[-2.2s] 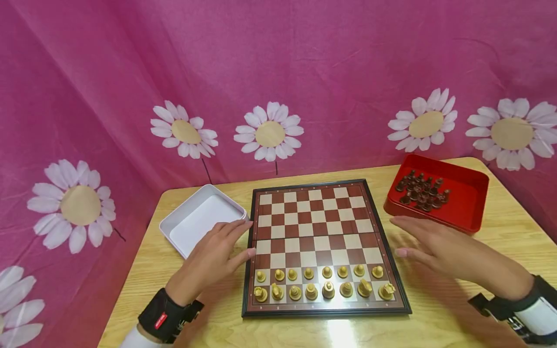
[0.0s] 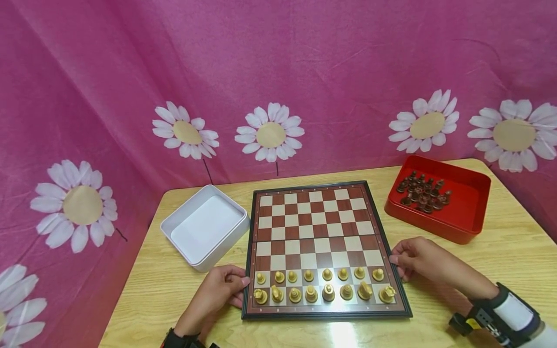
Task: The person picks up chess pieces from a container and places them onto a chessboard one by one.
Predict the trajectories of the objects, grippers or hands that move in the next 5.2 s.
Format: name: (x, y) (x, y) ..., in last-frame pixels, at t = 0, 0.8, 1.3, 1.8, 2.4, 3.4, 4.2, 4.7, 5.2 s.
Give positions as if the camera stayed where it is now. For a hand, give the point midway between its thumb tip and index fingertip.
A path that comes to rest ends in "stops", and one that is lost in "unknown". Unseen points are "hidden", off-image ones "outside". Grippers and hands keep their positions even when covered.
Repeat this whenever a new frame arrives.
dark brown chess rook: hidden hidden hidden hidden hidden (440, 190) (370, 174) (358, 183) (355, 190)
right hand: (390, 257) (392, 255) (426, 209) (437, 193) (434, 199) (436, 185) (370, 171) (355, 179) (354, 187)

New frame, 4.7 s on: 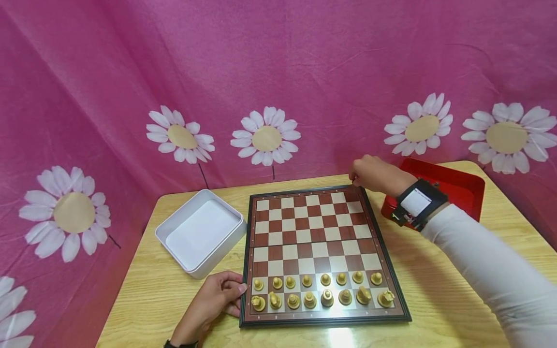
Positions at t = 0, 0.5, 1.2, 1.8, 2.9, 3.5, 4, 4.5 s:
right hand: (352, 183) (351, 190) (352, 187) (392, 182) (425, 202) (422, 205) (422, 202) (427, 191)

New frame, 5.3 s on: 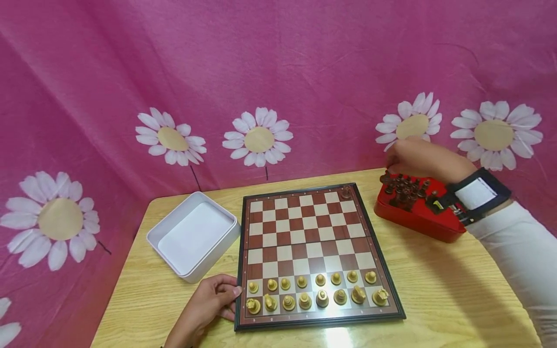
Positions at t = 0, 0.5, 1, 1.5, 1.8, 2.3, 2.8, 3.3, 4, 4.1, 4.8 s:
dark brown chess bishop: (386, 177) (353, 173) (326, 181) (319, 193) stops
right hand: (387, 172) (354, 171) (327, 178) (319, 187) (316, 190) (318, 190) (318, 191) (319, 192) (327, 185) (338, 181) (393, 192)

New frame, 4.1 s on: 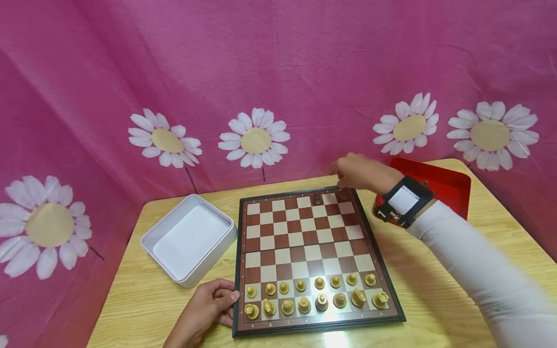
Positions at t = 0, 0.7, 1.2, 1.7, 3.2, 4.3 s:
dark brown chess knight: hidden hidden hidden hidden (365, 177) (329, 193)
right hand: (336, 182) (391, 193) (392, 202) (391, 201) (363, 178) (330, 189)

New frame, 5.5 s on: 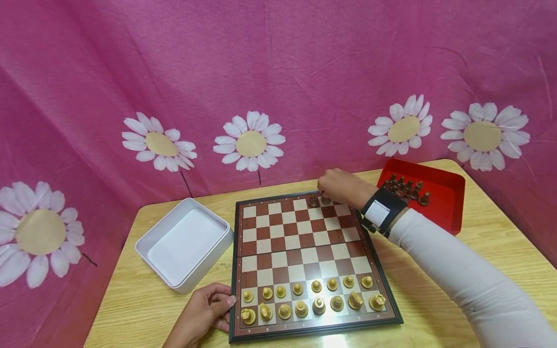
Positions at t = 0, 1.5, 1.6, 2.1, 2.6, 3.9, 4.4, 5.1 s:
dark brown chess king: hidden hidden hidden hidden hidden (389, 190) (364, 194) (335, 201)
right hand: (326, 194) (392, 183) (394, 187) (397, 203) (398, 205) (385, 189) (363, 192) (335, 196)

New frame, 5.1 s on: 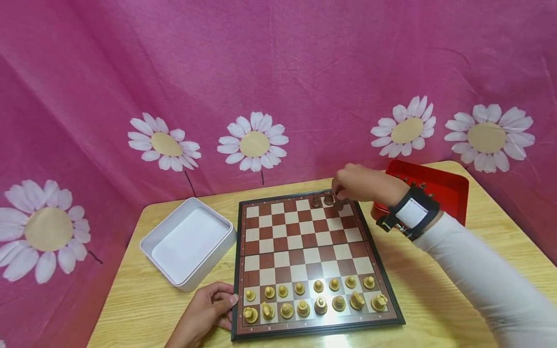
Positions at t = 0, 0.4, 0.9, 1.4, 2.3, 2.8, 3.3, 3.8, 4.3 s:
dark brown chess king: (338, 201) (321, 205) (307, 204) (303, 202) stops
right hand: (338, 197) (325, 201) (310, 201) (305, 198) (302, 198) (302, 199) (302, 197) (302, 198) (302, 192)

